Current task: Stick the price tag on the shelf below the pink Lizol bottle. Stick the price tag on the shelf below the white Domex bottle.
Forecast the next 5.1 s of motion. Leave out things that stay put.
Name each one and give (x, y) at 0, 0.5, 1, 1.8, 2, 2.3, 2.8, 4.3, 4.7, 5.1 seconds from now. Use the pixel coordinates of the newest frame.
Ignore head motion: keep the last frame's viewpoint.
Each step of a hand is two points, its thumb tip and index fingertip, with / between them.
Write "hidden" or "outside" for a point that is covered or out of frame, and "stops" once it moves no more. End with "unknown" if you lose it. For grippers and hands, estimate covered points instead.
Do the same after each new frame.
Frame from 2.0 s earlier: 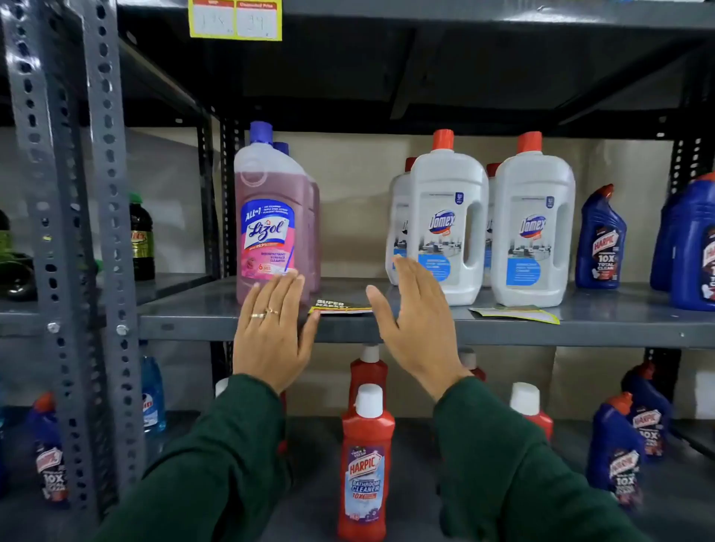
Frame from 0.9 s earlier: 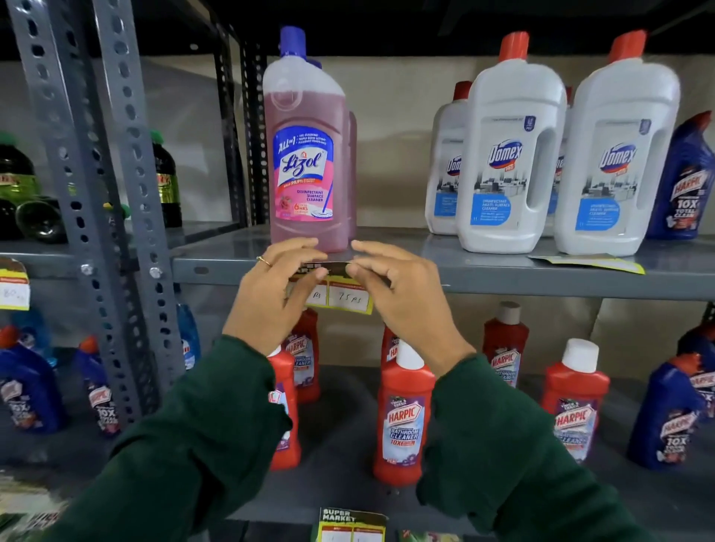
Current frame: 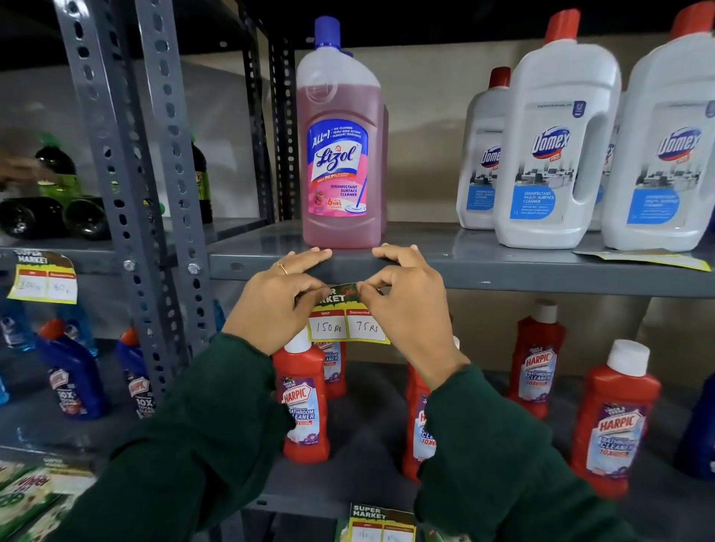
yellow price tag marked 150 / 75: (346, 315) (342, 299) (342, 287) (342, 286) (356, 288) stops
yellow price tag marked 200 / 160: (645, 259) (645, 259) (645, 259) (645, 259) (645, 259) (691, 233) (623, 270) (647, 317) (637, 318) (642, 299)
left hand: (321, 290)/(326, 291) (321, 272)/(325, 273) (328, 259)/(327, 240) (285, 243)/(296, 219) (320, 223)/(321, 203) (542, 241)/(522, 231) (580, 246)/(552, 267) (612, 288)/(614, 284) (606, 284)/(610, 284) (609, 267)/(612, 270)
right hand: (365, 285)/(365, 289) (365, 270)/(367, 283) (357, 259)/(376, 244) (381, 269)/(380, 244) (422, 243)/(413, 220) (601, 234)/(582, 220) (625, 243)/(605, 247) (654, 287)/(654, 291) (646, 284)/(652, 293) (656, 267)/(654, 272)

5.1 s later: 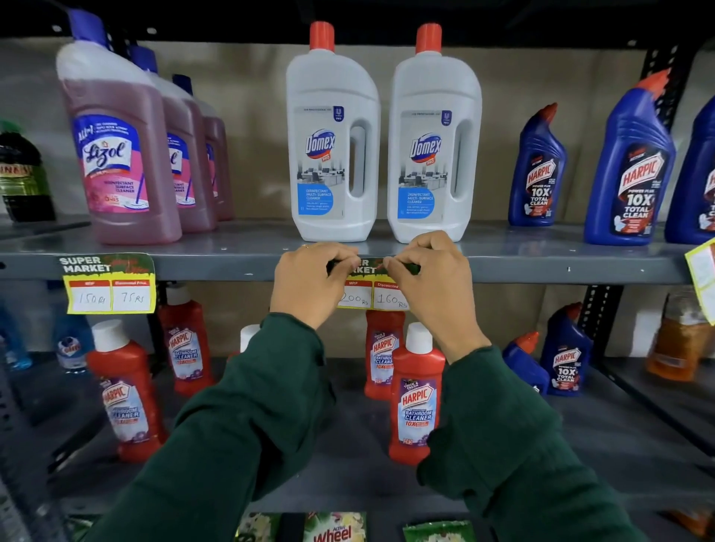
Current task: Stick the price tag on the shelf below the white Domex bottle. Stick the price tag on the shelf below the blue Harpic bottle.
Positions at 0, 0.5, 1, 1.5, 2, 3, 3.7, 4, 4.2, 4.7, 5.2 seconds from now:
yellow price tag marked 200 / 160: (373, 285) (375, 284) (374, 283) (400, 286) stops
yellow price tag marked 120 / 100: (704, 277) (704, 277) (704, 277) (704, 277) (710, 260) (703, 310) (693, 287) (698, 288) (694, 287) (688, 286) (696, 287)
left hand: (353, 257)/(357, 260) (358, 253)/(358, 241) (325, 251)/(338, 238) (373, 244)/(382, 220) (630, 276)/(632, 253) (681, 281)/(664, 288) (672, 251)/(659, 260) (673, 257)/(661, 257) (685, 252)/(661, 254) (665, 253)/(652, 251) (660, 258)/(656, 251)
right hand: (389, 256)/(394, 261) (379, 259)/(404, 249) (419, 261)/(416, 248) (468, 255)/(454, 245) (709, 279)/outside outside outside outside outside outside outside

